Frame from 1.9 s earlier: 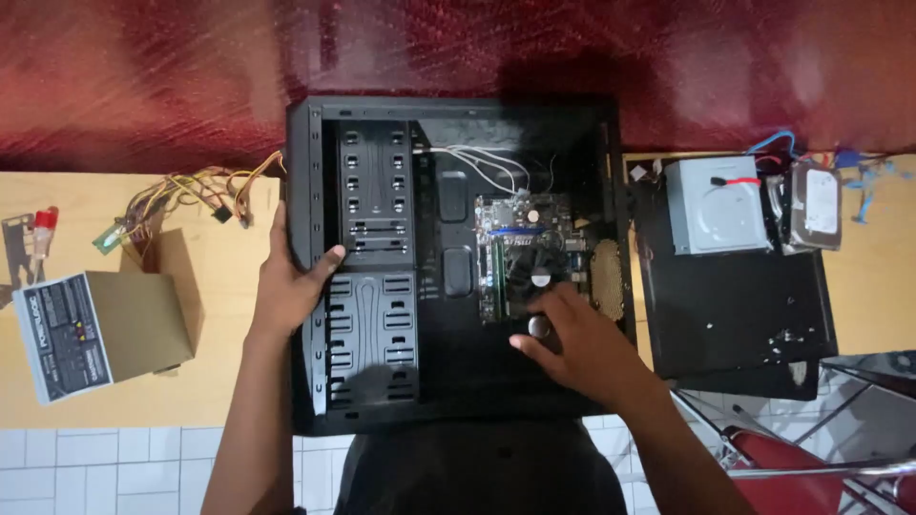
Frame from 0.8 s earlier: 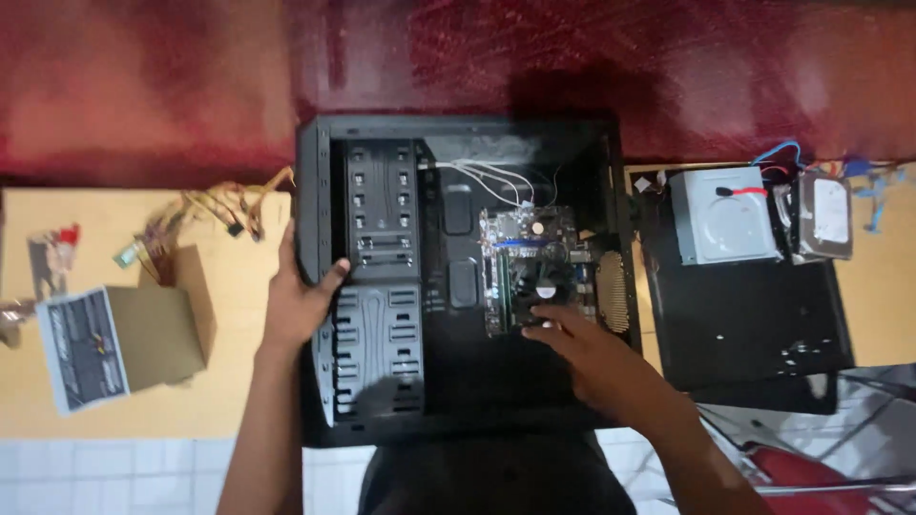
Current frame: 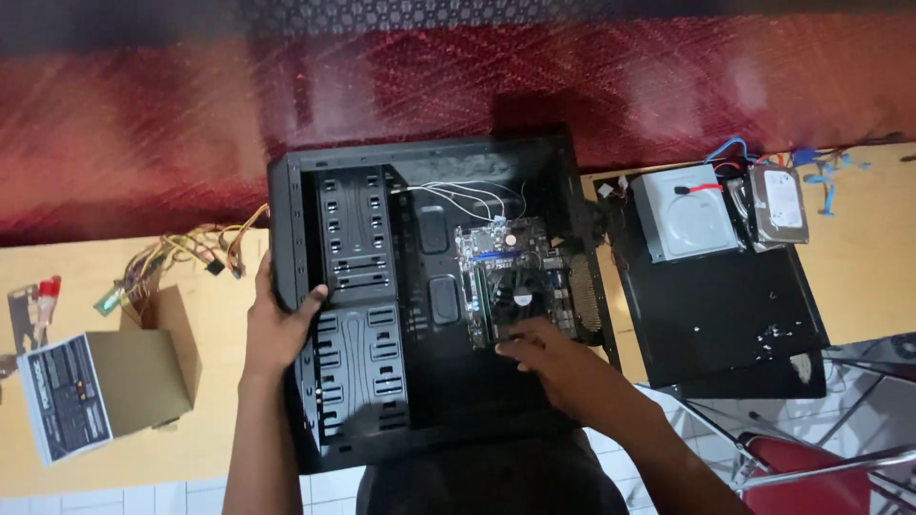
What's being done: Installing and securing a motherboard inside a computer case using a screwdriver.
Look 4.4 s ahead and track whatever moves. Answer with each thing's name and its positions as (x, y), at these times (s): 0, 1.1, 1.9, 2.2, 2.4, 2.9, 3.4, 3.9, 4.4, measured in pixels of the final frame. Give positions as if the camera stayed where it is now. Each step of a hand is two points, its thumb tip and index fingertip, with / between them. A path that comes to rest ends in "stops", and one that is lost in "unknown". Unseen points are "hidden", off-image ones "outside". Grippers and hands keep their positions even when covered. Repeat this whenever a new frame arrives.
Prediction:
screwdriver with black and green handle: (508, 343) (489, 356) (485, 358) (487, 354) (493, 355) (515, 358) (620, 346) (793, 335) (760, 330)
right hand: (542, 378)/(501, 352) (501, 373)/(471, 367) (481, 375)/(476, 365) (478, 375)/(475, 365) (468, 360)/(475, 345) (493, 359)/(511, 346) (591, 422)/(574, 412) (776, 356)/(789, 354) (760, 361)/(765, 365)

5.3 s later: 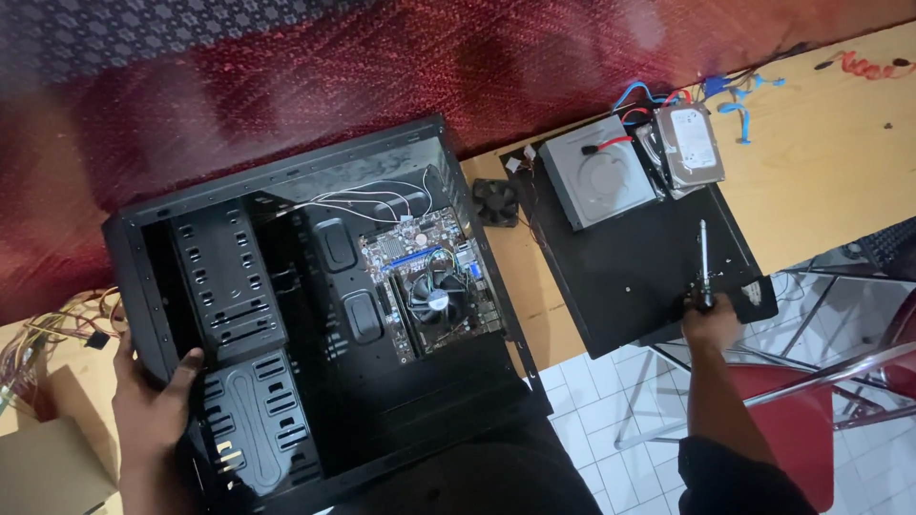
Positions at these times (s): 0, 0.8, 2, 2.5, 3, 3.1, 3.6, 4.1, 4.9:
screwdriver with black and green handle: (704, 278) (583, 344) (467, 434) (467, 448) (429, 363) (434, 338) (455, 242) (437, 234) (399, 244)
small silver screw: hidden hidden (371, 419) (376, 431) (274, 377) (267, 352) (338, 220) hidden hidden
left hand: (194, 355)/(132, 329) outside/(448, 488) (359, 420)/(374, 410) (369, 437)/(378, 423) (266, 385)/(288, 385) (256, 359)/(279, 346) (361, 309)/(363, 288) (396, 306)/(366, 295) (387, 314)/(368, 290)
right hand: (690, 305)/(702, 302) (533, 426)/(550, 405) (474, 458)/(482, 430) (479, 476)/(481, 443) (505, 386)/(506, 345) (512, 354)/(510, 319) (536, 255)/(517, 242) (455, 220)/(468, 200) (413, 234)/(428, 214)

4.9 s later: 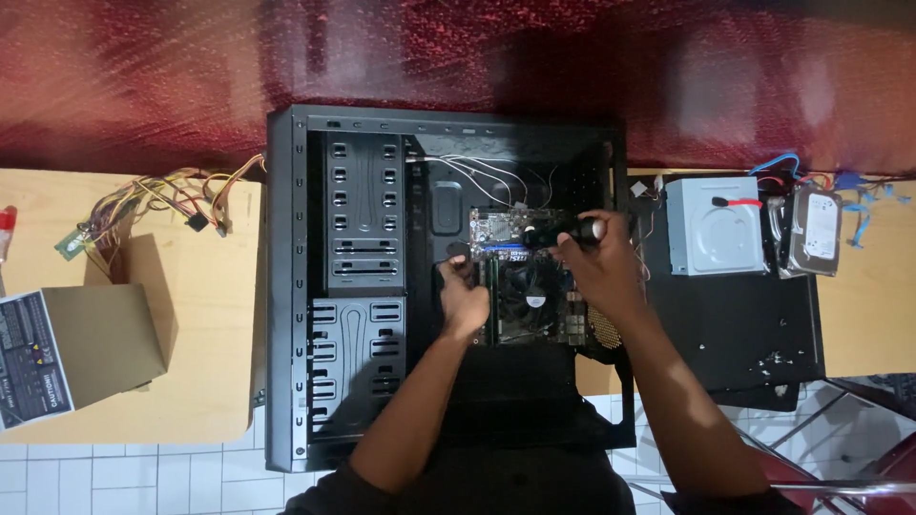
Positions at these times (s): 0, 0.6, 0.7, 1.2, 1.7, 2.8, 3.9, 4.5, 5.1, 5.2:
screwdriver with black and green handle: (541, 237) (509, 236) (508, 230) (491, 245) (501, 241) (492, 238) stops
left hand: (480, 295)/(466, 265) (479, 291)/(464, 264) (478, 289)/(465, 265) (489, 292)/(479, 270) (466, 278)/(449, 272) (474, 277)/(484, 277) (476, 279)/(492, 288) stops
right hand: (564, 234)/(581, 218) (517, 246)/(529, 218) (513, 236)/(522, 205) (529, 264)/(488, 249) (496, 253)/(520, 223) (527, 243)/(498, 225) (502, 242)/(515, 211) (512, 247)/(516, 219) (516, 244)/(502, 220) (511, 250)/(503, 219)

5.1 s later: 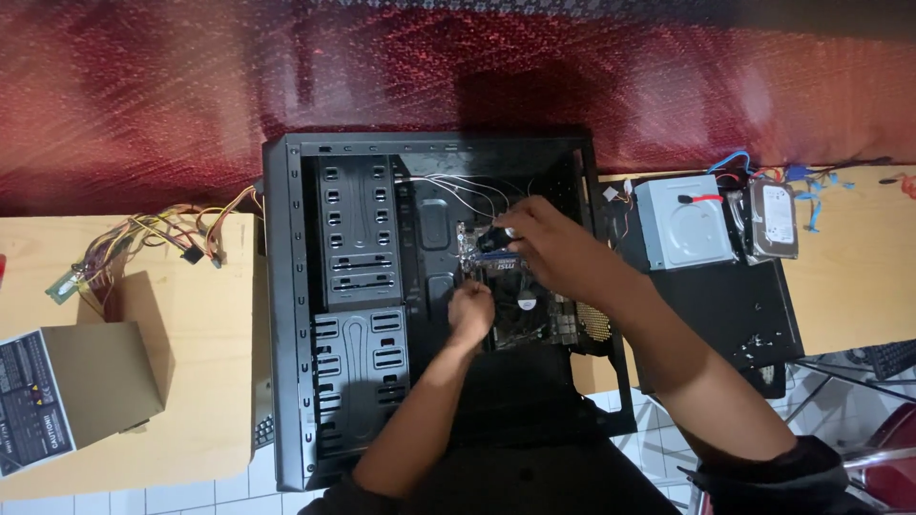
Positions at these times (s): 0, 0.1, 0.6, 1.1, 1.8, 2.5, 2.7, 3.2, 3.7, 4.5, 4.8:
left hand: (479, 294)/(494, 300) (478, 292)/(492, 299) (480, 293)/(493, 300) (481, 293)/(494, 299) (505, 329)/(507, 332) (514, 335)/(489, 307) (512, 335)/(488, 307) (513, 330)/(489, 313) stops
right hand: (510, 245)/(496, 223) (506, 250)/(497, 223) (512, 258)/(492, 232) (510, 262)/(489, 228) (523, 260)/(490, 234) (493, 255)/(504, 222) (504, 258)/(489, 237) (499, 242)/(512, 221) (517, 253)/(495, 225) (515, 251)/(496, 232) (496, 243)/(507, 216)

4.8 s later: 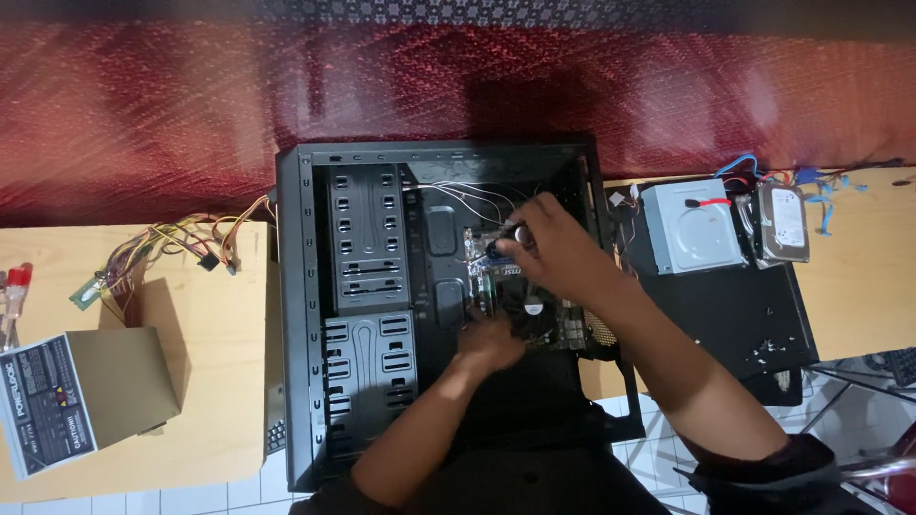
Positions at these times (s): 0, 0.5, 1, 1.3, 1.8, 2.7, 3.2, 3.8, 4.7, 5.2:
right hand: (502, 248)/(512, 222) (503, 262)/(498, 234) (505, 271)/(485, 250) (493, 261)/(500, 240) (512, 267)/(488, 245) (513, 259)/(494, 243) (509, 278)/(494, 260) (491, 262)/(509, 257) (485, 254)/(499, 264) (491, 248)/(503, 267)

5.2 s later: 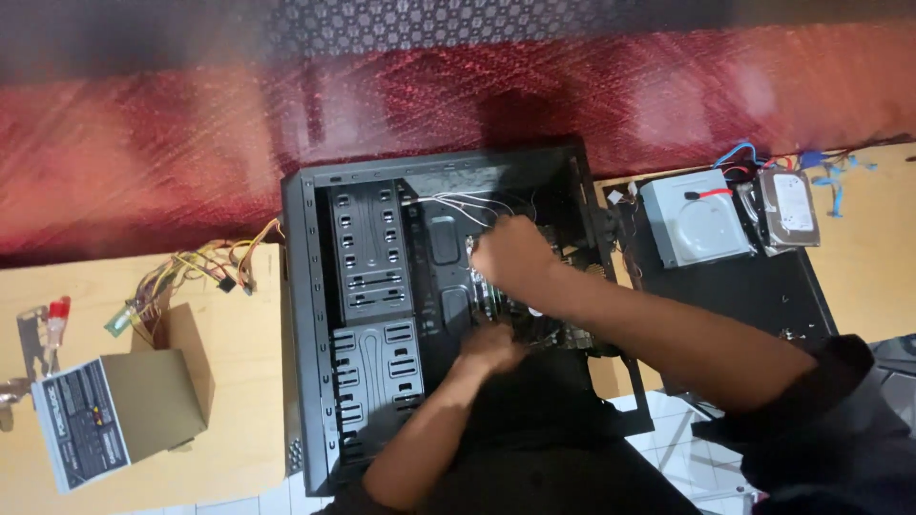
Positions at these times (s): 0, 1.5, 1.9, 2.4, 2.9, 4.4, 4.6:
right hand: (486, 253)/(498, 270) (502, 265)/(513, 253) (503, 262)/(520, 254) (502, 268)/(513, 253) (499, 268)/(513, 254) (473, 260)/(490, 261) (475, 256)/(491, 255)

